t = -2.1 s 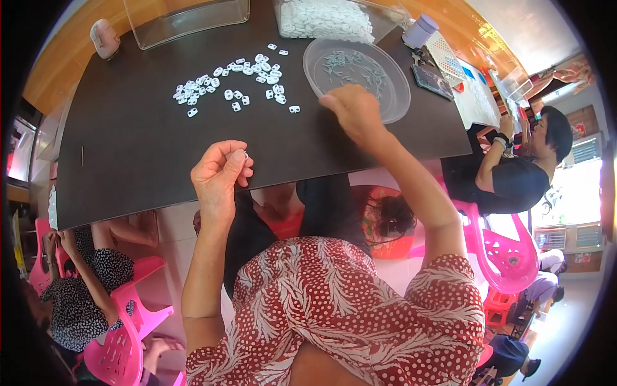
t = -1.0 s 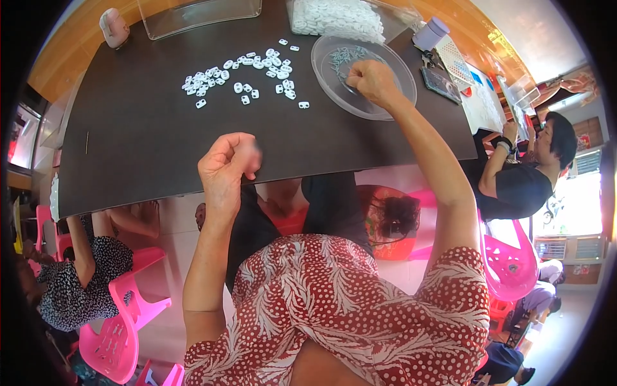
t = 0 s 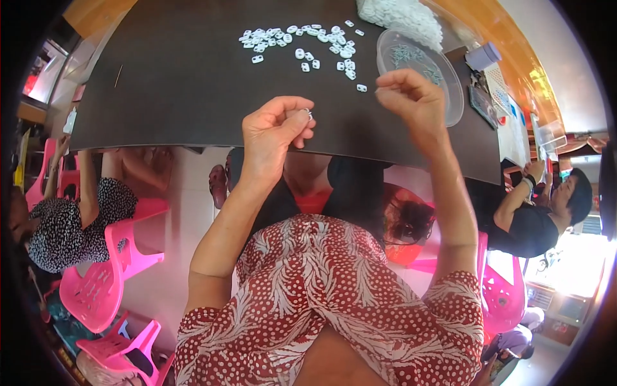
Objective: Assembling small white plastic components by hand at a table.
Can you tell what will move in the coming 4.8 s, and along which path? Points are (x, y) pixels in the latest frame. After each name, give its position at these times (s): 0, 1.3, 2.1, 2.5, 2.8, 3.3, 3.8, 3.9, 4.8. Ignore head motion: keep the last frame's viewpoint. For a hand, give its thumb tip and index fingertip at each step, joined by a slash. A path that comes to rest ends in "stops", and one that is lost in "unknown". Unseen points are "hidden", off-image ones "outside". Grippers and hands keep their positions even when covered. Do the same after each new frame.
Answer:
white plastic two-hole piece: (308, 113) (296, 122) (297, 122) (294, 122) (295, 120) (292, 120) (291, 116) (290, 116) (278, 96)
small grey pin: hidden (303, 121) (301, 121) (300, 121) (298, 120) hidden hidden hidden (286, 95)
left hand: (305, 111)/(308, 102) (296, 128)/(298, 114) (296, 127)/(297, 116) (295, 126)/(295, 115) (293, 123)/(294, 110) (291, 123)/(293, 103) (292, 125)/(290, 106) (292, 125)/(292, 108) (280, 100)/(281, 88)
right hand: (381, 95)/(380, 85) (311, 125)/(310, 107) (308, 125)/(306, 109) (306, 122)/(304, 111) (306, 122)/(305, 113) (307, 120)/(305, 116) (306, 118)/(303, 117) (305, 117)/(303, 117) (303, 49)/(312, 49)

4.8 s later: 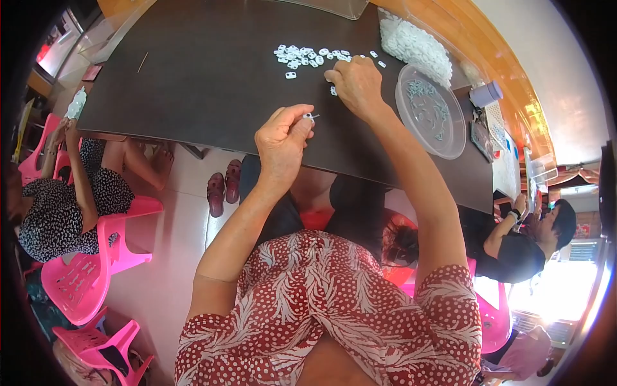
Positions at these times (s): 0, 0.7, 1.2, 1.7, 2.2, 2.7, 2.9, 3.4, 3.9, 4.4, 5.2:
white plastic two-hole piece: (308, 116) (304, 120) (315, 128) (304, 130) (303, 131) (302, 132) (302, 132) (301, 133) (303, 132) (308, 128) (309, 129)
white plastic two-hole piece: hidden (329, 108) (328, 124) (320, 122) (317, 123) (316, 124) (315, 123) (312, 126) (309, 129) (312, 133) (313, 134)
small grey pin: (315, 116) (312, 119) (321, 128) (313, 130) (311, 131) (309, 131) (310, 131) (309, 132) hidden hidden hidden
left hand: (309, 120)/(312, 108) (305, 123)/(306, 110) (316, 132)/(318, 117) (307, 134)/(308, 121) (306, 134)/(306, 123) (305, 135)/(305, 123) (305, 139)/(306, 127) (304, 139)/(305, 127) (306, 136)/(307, 124) stops
right hand: (331, 73)/(338, 74) (335, 107)/(329, 97) (332, 116)/(324, 119) (327, 123)/(320, 116) (324, 125)/(320, 116) stops

